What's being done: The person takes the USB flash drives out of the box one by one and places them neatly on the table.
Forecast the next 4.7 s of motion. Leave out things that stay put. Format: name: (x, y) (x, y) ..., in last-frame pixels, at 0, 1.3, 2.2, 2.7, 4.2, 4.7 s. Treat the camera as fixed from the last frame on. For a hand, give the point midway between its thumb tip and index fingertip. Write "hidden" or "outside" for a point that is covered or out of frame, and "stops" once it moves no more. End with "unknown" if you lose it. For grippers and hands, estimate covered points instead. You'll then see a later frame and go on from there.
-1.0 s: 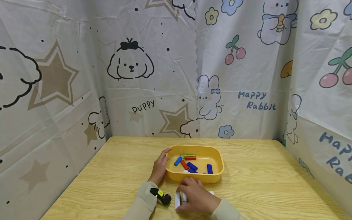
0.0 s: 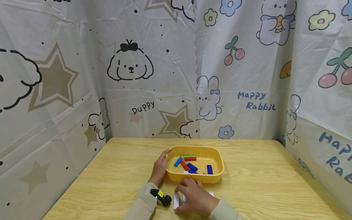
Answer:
right hand: (171, 199) (171, 194) (195, 163) (199, 163) (204, 169) (205, 168)

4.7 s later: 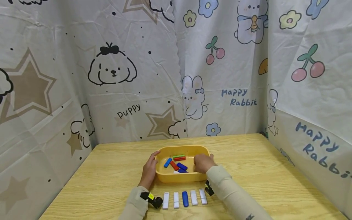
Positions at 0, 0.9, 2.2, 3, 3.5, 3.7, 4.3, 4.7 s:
dark blue USB flash drive: hidden (195, 163) (197, 160) (202, 167) (204, 177) (205, 181) (210, 189) (211, 192)
right hand: (194, 166) (190, 165) (190, 158) (194, 166) (196, 176) (198, 180) (202, 189) (204, 191)

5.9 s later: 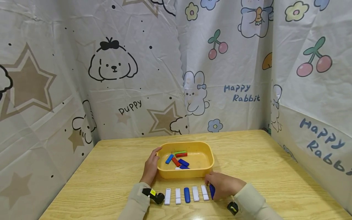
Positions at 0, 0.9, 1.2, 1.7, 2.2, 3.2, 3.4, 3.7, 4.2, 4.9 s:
right hand: (206, 189) (206, 190) (207, 190) (206, 190) (206, 190) (203, 185) (203, 183) (202, 180) (197, 169) (187, 161)

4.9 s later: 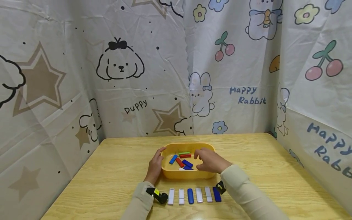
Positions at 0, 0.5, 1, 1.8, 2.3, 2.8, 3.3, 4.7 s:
dark blue USB flash drive: (188, 163) (188, 163) (188, 163) (188, 163) (188, 164) (189, 164) (191, 164) (197, 158)
right hand: (191, 162) (188, 162) (185, 162) (182, 162) (183, 164) (185, 164) (186, 163) (192, 159)

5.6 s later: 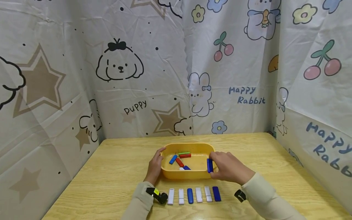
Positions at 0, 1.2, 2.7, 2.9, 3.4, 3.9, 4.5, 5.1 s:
dark blue USB flash drive: (210, 166) (224, 187) (226, 193) stops
right hand: (205, 165) (218, 186) (221, 192) stops

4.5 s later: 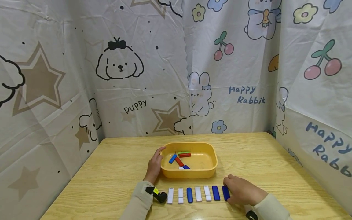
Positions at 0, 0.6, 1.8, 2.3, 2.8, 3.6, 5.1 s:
right hand: (221, 192) (221, 191) (216, 183) (207, 173) (195, 165) (183, 162) (181, 166)

